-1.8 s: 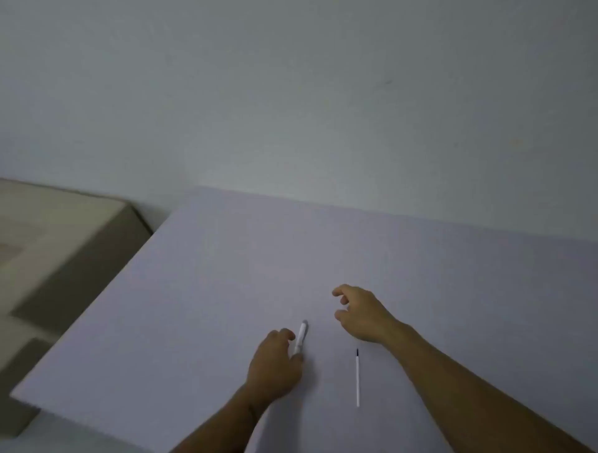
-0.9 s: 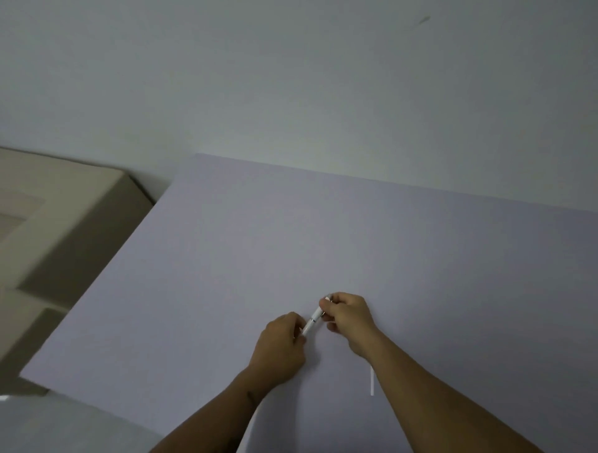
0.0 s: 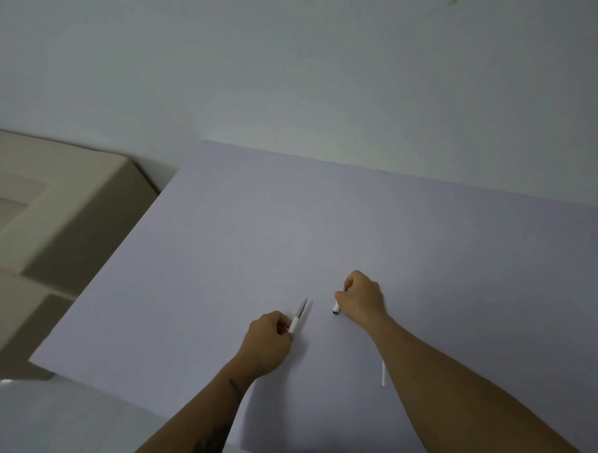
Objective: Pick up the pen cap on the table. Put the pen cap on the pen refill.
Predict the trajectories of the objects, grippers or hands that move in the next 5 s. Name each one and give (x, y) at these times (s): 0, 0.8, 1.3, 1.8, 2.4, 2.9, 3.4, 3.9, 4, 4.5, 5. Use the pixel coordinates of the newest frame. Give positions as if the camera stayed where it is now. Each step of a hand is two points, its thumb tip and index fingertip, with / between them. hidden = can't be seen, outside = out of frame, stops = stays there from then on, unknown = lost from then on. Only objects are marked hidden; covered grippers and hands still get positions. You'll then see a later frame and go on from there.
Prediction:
white pen barrel: (292, 328) (345, 339) (338, 352) (343, 355) (339, 360) (336, 362) (331, 360) (335, 348) stops
silver pen tip section: (302, 307) (367, 325) (357, 342) (365, 337) (365, 341) (359, 340) (350, 342) (351, 335) (351, 335) (351, 337) (350, 342)
left hand: (288, 332)/(291, 329) (342, 344)/(343, 342) (331, 355)/(338, 355) (341, 354)/(348, 354) (342, 356)/(346, 357) (337, 359)/(340, 359) (331, 362)/(334, 358) (335, 350)/(334, 345) (334, 350)/(333, 344) (333, 353)/(332, 347) (330, 355)/(331, 350)
right hand: (343, 295)/(345, 291) (361, 323)/(357, 330) (356, 334)/(352, 339) (366, 335)/(356, 327) (364, 332)/(359, 331) (359, 338)/(352, 329) (355, 343)/(340, 335) (355, 336)/(342, 327) (349, 332)/(345, 322) (357, 337)/(343, 328) (357, 340)/(343, 332)

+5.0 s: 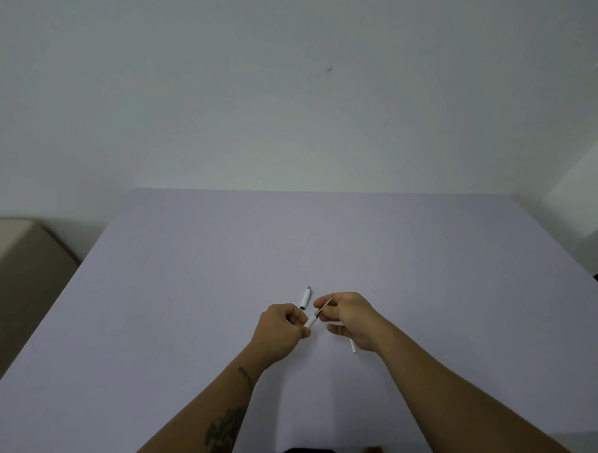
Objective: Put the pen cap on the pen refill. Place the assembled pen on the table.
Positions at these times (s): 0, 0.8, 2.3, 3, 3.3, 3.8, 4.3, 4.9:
white pen barrel: (308, 324) (309, 324) (297, 324) (291, 327) (296, 327) (321, 329) (320, 335) (320, 329)
silver pen tip section: (322, 308) (323, 307) (338, 278) (318, 306) (316, 313) stops
clear refill with black ink: hidden hidden (304, 310) (296, 311) (301, 310) (329, 311) (367, 331) (357, 309)
left hand: (308, 331)/(308, 326) (308, 331)/(309, 327) (295, 328)/(296, 326) (289, 330)/(290, 330) (296, 331)/(296, 330) (322, 333)/(319, 331) (320, 338)/(319, 337) (317, 332)/(319, 332)
right hand: (326, 310)/(314, 307) (327, 313)/(316, 305) (340, 281)/(335, 278) (318, 309)/(323, 313) (323, 306)/(324, 313) (333, 304)/(330, 306) (367, 319)/(367, 326) (361, 316)/(361, 318)

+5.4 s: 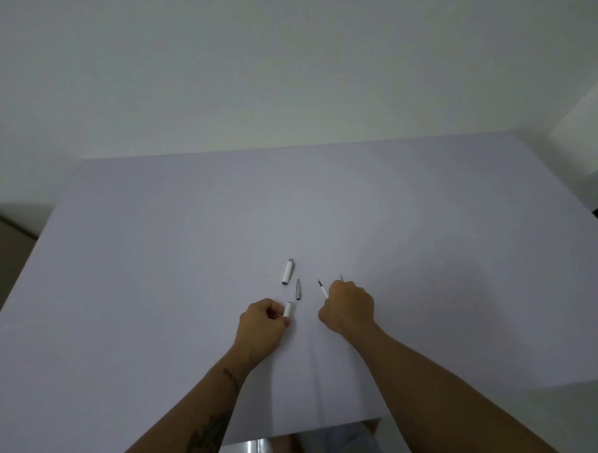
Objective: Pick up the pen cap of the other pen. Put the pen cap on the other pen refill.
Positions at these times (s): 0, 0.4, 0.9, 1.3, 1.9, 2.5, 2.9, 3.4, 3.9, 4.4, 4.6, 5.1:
white pen barrel: (287, 313) (288, 312) (289, 312) (286, 309) (274, 311) (273, 319) (281, 318) (281, 312) (290, 309) (288, 304) (291, 301) (294, 303)
silver pen tip section: (298, 290) (298, 290) (298, 290) (298, 290) (298, 290) (300, 277) (301, 276) (293, 291) (301, 290) (301, 282) (300, 285) (304, 274)
white pen refill: (326, 295) (309, 274) (302, 282) (293, 293) (277, 294) (277, 300) (287, 301) hidden hidden hidden hidden hidden
left hand: (286, 318)/(285, 317) (288, 318)/(285, 317) (289, 318)/(287, 316) (287, 315)/(286, 312) (273, 317)/(271, 315) (273, 324)/(272, 324) (282, 323)/(280, 321) (280, 317)/(281, 316) (288, 316)/(288, 315) (286, 310)/(286, 309) (289, 307)/(289, 306) (295, 303)/(296, 300)
right hand: (332, 302)/(333, 301) (320, 278)/(319, 286) (308, 283)/(306, 293) (301, 281)/(298, 286) (315, 291)/(312, 289) (303, 283)/(298, 288) (302, 277)/(297, 277) (293, 295)/(289, 293) (292, 286)/(301, 296) (300, 282)/(296, 284) (296, 276)/(304, 283) (296, 272)/(305, 276)

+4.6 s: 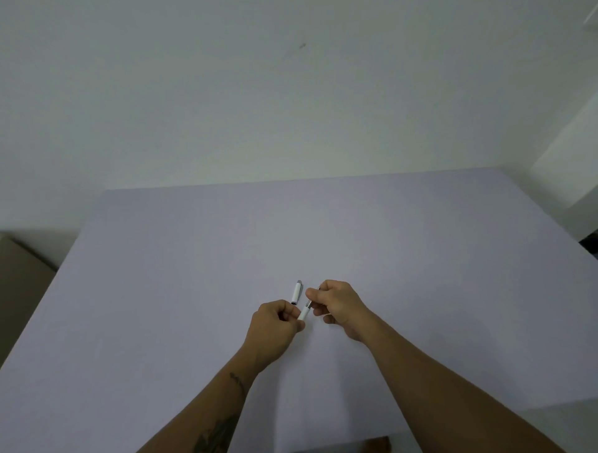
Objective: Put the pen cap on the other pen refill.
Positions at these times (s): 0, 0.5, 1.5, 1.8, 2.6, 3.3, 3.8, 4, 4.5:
white pen barrel: (303, 317) (306, 318) (337, 305) (350, 313) (336, 311) (317, 323) (309, 318) (307, 318) (302, 312)
silver pen tip section: (311, 301) (315, 291) (339, 279) (351, 287) (341, 284) (327, 294) (318, 291) (317, 291) (311, 286)
left hand: (301, 322)/(301, 321) (306, 318)/(308, 315) (337, 308)/(339, 303) (352, 314)/(355, 310) (338, 313)/(339, 310) (319, 324)/(319, 322) (311, 318)/(312, 317) (309, 318)/(310, 317) (304, 312)/(306, 310)
right hand: (307, 292)/(315, 299) (307, 288)/(316, 292) (336, 278)/(334, 282) (349, 283)/(344, 288) (342, 284)/(337, 288) (323, 293)/(327, 298) (315, 288)/(314, 294) (308, 286)/(318, 294) (309, 283)/(309, 287)

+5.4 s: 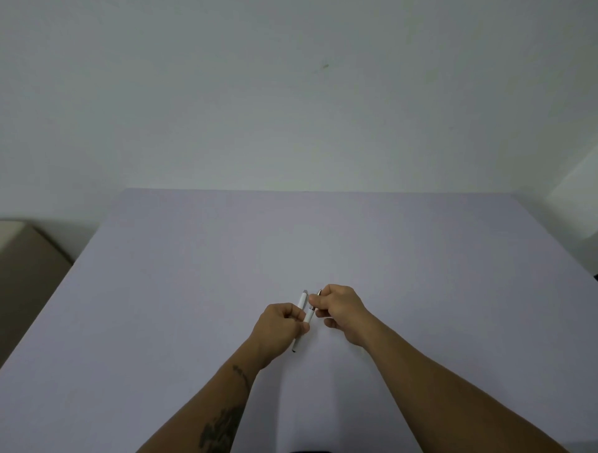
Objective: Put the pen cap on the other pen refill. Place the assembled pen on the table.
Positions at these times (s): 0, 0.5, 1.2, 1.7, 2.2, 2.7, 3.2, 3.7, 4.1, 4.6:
white pen barrel: (304, 325) (302, 320) (300, 323) (302, 322) (304, 324) (303, 327) (290, 317) (270, 325) (276, 323) (285, 322)
white pen cap: (303, 300) (303, 300) (303, 300) (303, 300) (303, 300) (303, 300) (303, 300) (300, 295) (296, 286) (299, 290)
silver pen tip section: (316, 300) (314, 294) (313, 299) (314, 297) (315, 298) (315, 302) (298, 296) (276, 307) (284, 305) (292, 306)
left hand: (304, 327)/(308, 325) (302, 318)/(305, 318) (300, 323)/(304, 322) (303, 322)/(306, 319) (304, 323)/(307, 322) (303, 327)/(305, 326) (288, 320)/(291, 321) (267, 328)/(271, 329) (274, 326)/(278, 326) (284, 326)/(288, 325)
right hand: (310, 298)/(319, 304) (309, 294)/(308, 299) (307, 294)/(311, 301) (315, 293)/(307, 297) (314, 298)/(305, 298) (310, 301)/(308, 307) (310, 299)/(309, 300) (299, 297)/(306, 296) (296, 285)/(294, 284) (298, 290)/(299, 286)

